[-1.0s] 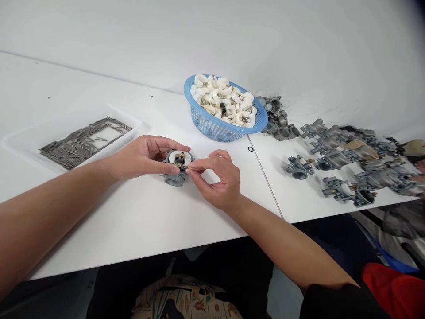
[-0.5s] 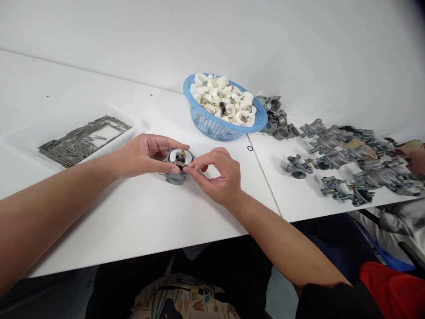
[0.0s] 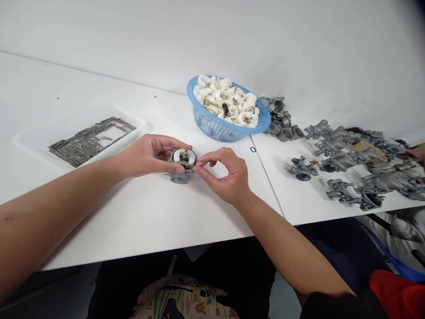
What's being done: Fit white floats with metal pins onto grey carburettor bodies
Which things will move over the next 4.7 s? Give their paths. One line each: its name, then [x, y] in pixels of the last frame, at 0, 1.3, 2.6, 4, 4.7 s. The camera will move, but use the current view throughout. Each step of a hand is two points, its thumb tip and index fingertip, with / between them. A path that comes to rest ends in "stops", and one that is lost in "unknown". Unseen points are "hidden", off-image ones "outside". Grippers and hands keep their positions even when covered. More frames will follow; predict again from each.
right hand: [195, 167]/[199, 164] [201, 163]/[202, 178] [198, 161]/[200, 176] [193, 160]/[198, 166] [197, 164]/[201, 162]

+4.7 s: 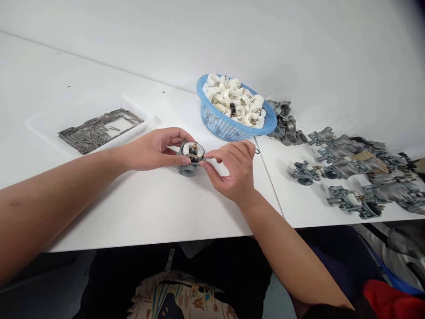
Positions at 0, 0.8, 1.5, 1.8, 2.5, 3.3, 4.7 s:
grey carburettor body with white float: [191, 159] [192, 160] [196, 162] [199, 163] [198, 157] [191, 150] [211, 148]
left hand: [190, 163]/[196, 146] [193, 163]/[198, 147] [195, 167]/[201, 149] [199, 165]/[202, 150] [195, 175]/[197, 133] [190, 161]/[184, 133] [200, 172]/[196, 117]
right hand: [204, 159]/[208, 158] [201, 166]/[202, 158] [190, 183]/[210, 132] [191, 183]/[203, 141] [192, 177]/[210, 137] [194, 171]/[209, 136] [207, 161]/[205, 131]

